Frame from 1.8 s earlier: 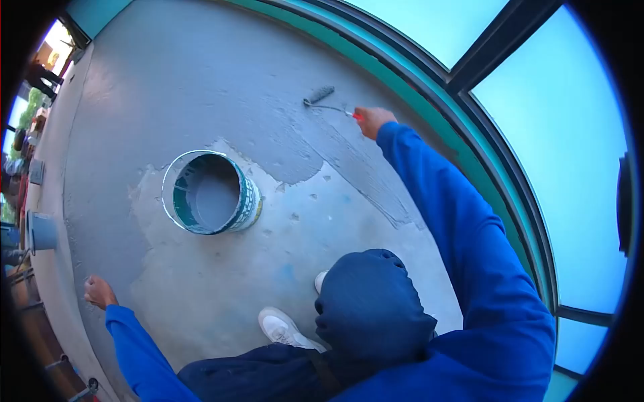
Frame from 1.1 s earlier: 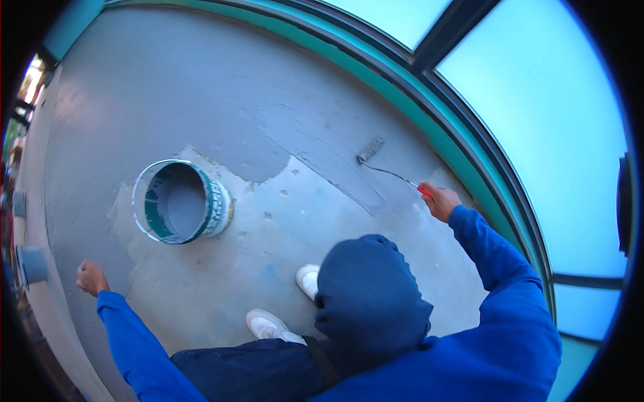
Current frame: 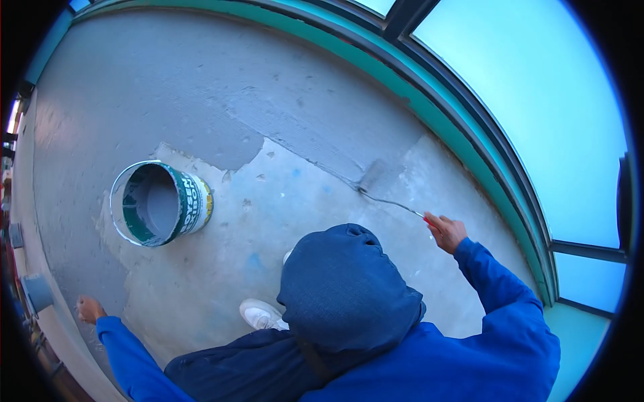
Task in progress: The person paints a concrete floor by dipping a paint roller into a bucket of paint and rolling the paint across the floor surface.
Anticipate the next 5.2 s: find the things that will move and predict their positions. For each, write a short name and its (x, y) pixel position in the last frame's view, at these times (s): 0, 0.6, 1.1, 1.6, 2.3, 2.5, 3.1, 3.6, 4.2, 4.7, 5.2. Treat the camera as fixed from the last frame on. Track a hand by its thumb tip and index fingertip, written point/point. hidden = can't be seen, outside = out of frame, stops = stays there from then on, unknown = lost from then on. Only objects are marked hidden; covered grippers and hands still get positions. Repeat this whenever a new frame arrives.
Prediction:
paint roller with red handle: (386, 198) (230, 107) (281, 135) (311, 114) (317, 163) (297, 121) (274, 84) (339, 150) (250, 70) (351, 157) (263, 107)
left hand: (79, 296)/(79, 300) (84, 320)/(84, 323) (83, 307)/(83, 311) (80, 302)/(80, 305) (80, 292)/(78, 294) (82, 302)/(81, 304) (83, 314)/(83, 316) (83, 298)/(82, 302) (81, 315)/(80, 318) (81, 292)/(80, 295) (83, 297)/(82, 300)
right hand: (431, 228)/(427, 215) (272, 119)/(271, 112) (334, 148)/(330, 141) (351, 136)/(350, 127) (355, 200)/(354, 187) (328, 150)/(327, 144) (305, 101)/(303, 94) (383, 178)/(381, 169) (279, 72)/(276, 67) (400, 182)/(396, 172) (306, 123)/(304, 117)

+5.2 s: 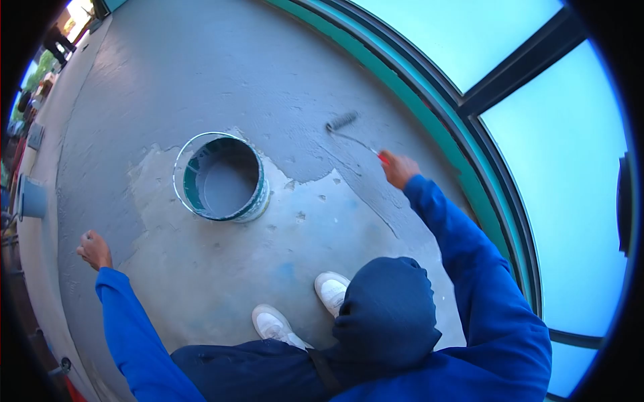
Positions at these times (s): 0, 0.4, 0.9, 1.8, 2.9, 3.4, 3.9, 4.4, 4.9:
paint roller with red handle: (351, 137) (338, 121) (435, 250) (300, 111) (383, 175) (345, 155) (427, 278) (301, 127) (366, 215)
left hand: (89, 232)/(85, 233) (85, 242)/(81, 242) (91, 221)/(88, 224) (85, 241)/(82, 242) (80, 231)/(76, 232) (82, 234)/(77, 235) (90, 222)/(86, 225) (85, 238)/(81, 240) (95, 202)/(91, 201)
right hand: (384, 165)/(383, 158) (370, 143)/(368, 137) (466, 281)/(465, 270) (331, 125)/(327, 119) (415, 206)/(415, 198) (376, 184)/(376, 176) (453, 309)/(454, 300) (330, 156)/(330, 152) (398, 251)/(399, 242)

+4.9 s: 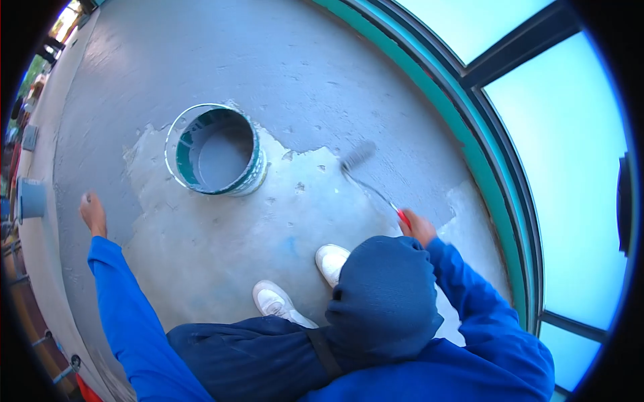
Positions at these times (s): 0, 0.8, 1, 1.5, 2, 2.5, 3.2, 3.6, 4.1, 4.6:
paint roller with red handle: (367, 185) (425, 181) (420, 183) (412, 152) (308, 104) (236, 164) (147, 347) (151, 335) (159, 328) (161, 331)
green and white paint bucket: (217, 151) (217, 151) (217, 151) (223, 157) (163, 246) (156, 307) stops
left hand: (90, 189)/(87, 189) (159, 102)/(154, 105) (162, 107)/(158, 120) (181, 99)/(184, 123) (91, 223)/(104, 237) (107, 307)/(114, 312) (108, 339)/(102, 332) (76, 320)/(73, 314) (98, 313)/(98, 312) (94, 343)/(92, 341)
right hand: (400, 223)/(402, 214) (442, 227)/(444, 220) (441, 229)/(439, 224) (442, 201)/(433, 198) (375, 152)/(362, 150) (308, 168)/(303, 161) (134, 332)/(128, 327) (144, 326)/(140, 322) (177, 325)/(169, 323) (198, 341)/(196, 327)

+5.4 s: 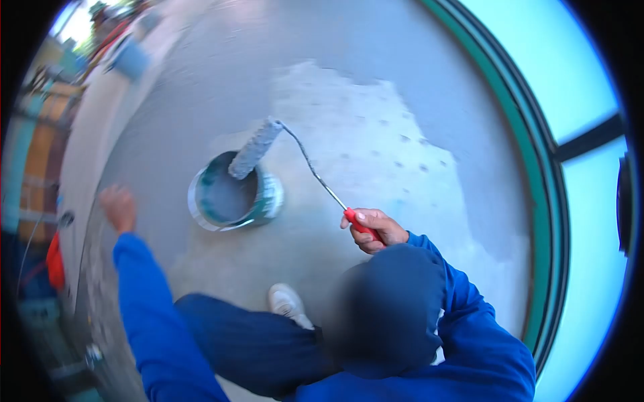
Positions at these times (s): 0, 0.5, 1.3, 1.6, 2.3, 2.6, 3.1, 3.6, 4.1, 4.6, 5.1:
paint roller with red handle: (310, 168) (446, 250) (400, 97) (386, 81) (435, 242) (447, 278) (416, 134) (389, 75) (434, 174) (449, 280) (406, 144)
left hand: (122, 191)/(117, 187) (127, 200)/(120, 196) (154, 174)/(148, 161) (172, 180)/(171, 165) (203, 161)/(203, 136) (212, 165)/(211, 143) (218, 189)/(222, 164) (214, 188)/(216, 170) (234, 210)/(243, 190) (236, 221)/(248, 201) (234, 203)/(245, 185)
right hand: (361, 211)/(345, 226) (456, 296)/(462, 286) (412, 130)/(415, 126) (397, 105)/(398, 105) (444, 288)/(450, 278) (454, 321)/(460, 310) (430, 170)/(431, 165) (403, 97)/(404, 95) (449, 214)/(451, 207) (456, 322)/(463, 312) (423, 181)/(426, 177)

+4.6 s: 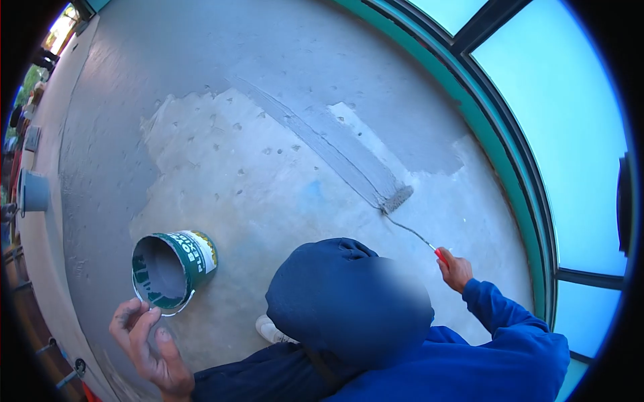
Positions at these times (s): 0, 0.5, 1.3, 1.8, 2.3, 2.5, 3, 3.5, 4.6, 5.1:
paint roller with red handle: (409, 227) (289, 127) (245, 89) (355, 182) (347, 198) (286, 146) (226, 77) (365, 189) (216, 60) (313, 134)
left hand: (157, 336)/(154, 314) (147, 320)/(143, 300) (135, 316)/(130, 298) (148, 330)/(143, 309) (150, 334)/(146, 312) (148, 330)/(141, 308) (142, 321)/(138, 302) (155, 322)/(152, 301) (151, 284)/(150, 270) (165, 261)/(160, 227)
right hand: (439, 261)/(441, 248) (325, 152)/(327, 146) (275, 104)/(270, 96) (394, 220)/(389, 203) (388, 235)/(382, 220) (323, 176)/(317, 163) (250, 84)/(245, 79) (402, 226)/(399, 211) (235, 65)/(232, 61) (356, 163)/(348, 148)

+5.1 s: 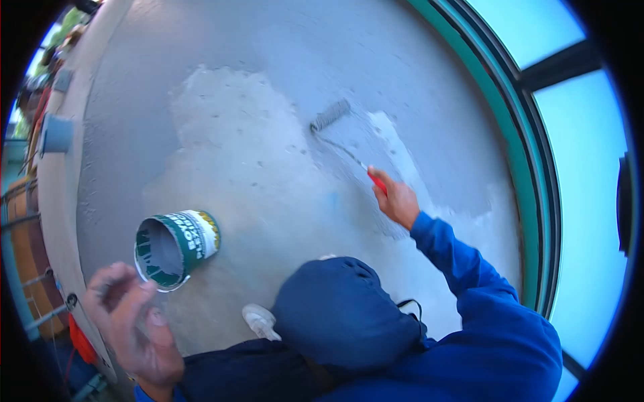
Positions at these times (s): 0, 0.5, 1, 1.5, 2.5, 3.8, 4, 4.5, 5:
paint roller with red handle: (340, 147) (406, 261) (355, 195) (423, 258) (426, 267) (390, 221) (391, 238) (286, 84) (317, 111)
left hand: (149, 313)/(145, 283) (178, 295)/(188, 248) (207, 269)/(216, 231) (208, 245)/(222, 219) (181, 292)/(189, 256) (174, 291)/(178, 273) (171, 290)/(173, 273) (149, 307)/(146, 294) (146, 316)/(140, 304)
right hand: (378, 190)/(374, 171) (431, 302)/(430, 287) (385, 239)/(384, 219) (441, 301)/(446, 288) (445, 311)/(449, 298) (418, 268)/(421, 251) (418, 284)/(421, 268) (314, 110)/(313, 102) (348, 146)/(350, 134)

